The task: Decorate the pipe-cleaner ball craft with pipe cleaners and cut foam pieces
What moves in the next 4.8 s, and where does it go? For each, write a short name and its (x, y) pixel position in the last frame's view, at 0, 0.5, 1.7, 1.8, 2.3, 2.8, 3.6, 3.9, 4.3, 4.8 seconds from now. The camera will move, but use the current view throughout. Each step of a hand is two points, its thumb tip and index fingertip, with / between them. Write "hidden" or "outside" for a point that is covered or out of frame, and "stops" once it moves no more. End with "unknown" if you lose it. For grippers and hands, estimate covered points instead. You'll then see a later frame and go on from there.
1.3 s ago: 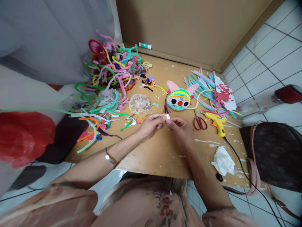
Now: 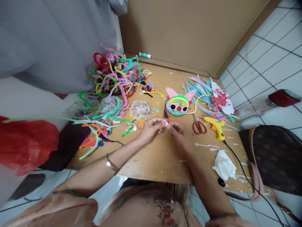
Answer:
red-handled scissors: (198, 124) (198, 124) (205, 115) (208, 113) (177, 128) (174, 132) stops
small white foam piece: (167, 124) (166, 123) (163, 120) (163, 119) (159, 114) (164, 120) stops
left hand: (168, 123)/(165, 125) (169, 126)/(167, 126) (166, 122)/(163, 123) (166, 122)/(163, 122) (162, 116)/(159, 117) (166, 123)/(162, 121) (167, 124)/(164, 124) stops
right hand: (167, 125)/(169, 131) (167, 125)/(169, 131) (201, 119)/(207, 112) (201, 118)/(207, 109) (170, 134)/(171, 124) (168, 136)/(166, 127) stops

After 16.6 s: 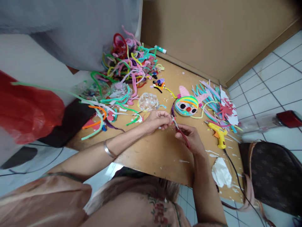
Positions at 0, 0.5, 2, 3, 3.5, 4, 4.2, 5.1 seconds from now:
right hand: (173, 137)/(171, 130) (173, 131)/(169, 127) (171, 133)/(168, 126) (172, 134)/(170, 129) (171, 134)/(170, 129) (171, 135)/(170, 130) (171, 136)/(170, 131) (170, 137)/(169, 131)

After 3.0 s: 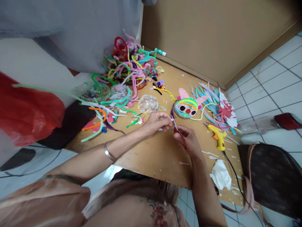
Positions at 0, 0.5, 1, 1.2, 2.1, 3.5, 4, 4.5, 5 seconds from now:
red-handled scissors: (177, 130) (177, 130) (177, 130) (177, 130) (177, 132) (178, 129) (188, 127) (189, 127) (185, 129)
small white foam piece: (172, 119) (172, 120) (171, 120) (171, 119) (169, 121) (170, 123) (177, 125) (179, 127) (177, 129)
left hand: (170, 123)/(170, 123) (170, 123)/(170, 123) (170, 124)/(169, 124) (171, 124)/(170, 125) (168, 123)/(168, 125) (170, 125)/(169, 125) (180, 126)/(175, 126) (181, 128)/(176, 128) (177, 130)/(174, 129)
right hand: (172, 137)/(169, 131) (171, 136)/(169, 131) (171, 137)/(170, 132) (171, 138)/(170, 133) (170, 139)/(168, 132) (171, 135)/(171, 129) (178, 127)/(183, 121) (179, 127)/(184, 122) (177, 129)/(181, 123)

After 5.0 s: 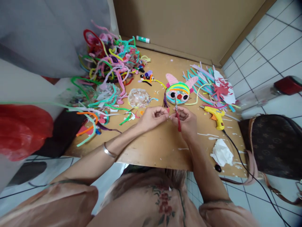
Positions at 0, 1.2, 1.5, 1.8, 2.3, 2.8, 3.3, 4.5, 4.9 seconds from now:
red-handled scissors: (178, 115) (181, 114) (180, 113) (180, 113) (180, 114) (175, 113) (166, 116) (163, 118) (163, 118)
small white foam piece: (170, 117) (171, 113) (170, 112) (171, 114) (170, 116) (163, 106) (160, 104) stops
left hand: (170, 117)/(167, 118) (173, 114)/(169, 116) (172, 113)/(168, 116) (173, 115)/(169, 117) (172, 116)/(169, 118) (165, 106)/(162, 109) (162, 103)/(159, 107) (160, 103)/(157, 108) (160, 105)/(157, 109)
right hand: (168, 116)/(173, 110) (170, 114)/(177, 108) (169, 114)/(176, 109) (169, 115)/(176, 109) (169, 116)/(174, 111) (173, 113)/(169, 113) (160, 119)/(161, 119) (154, 119)/(159, 122) (156, 118)/(159, 122)

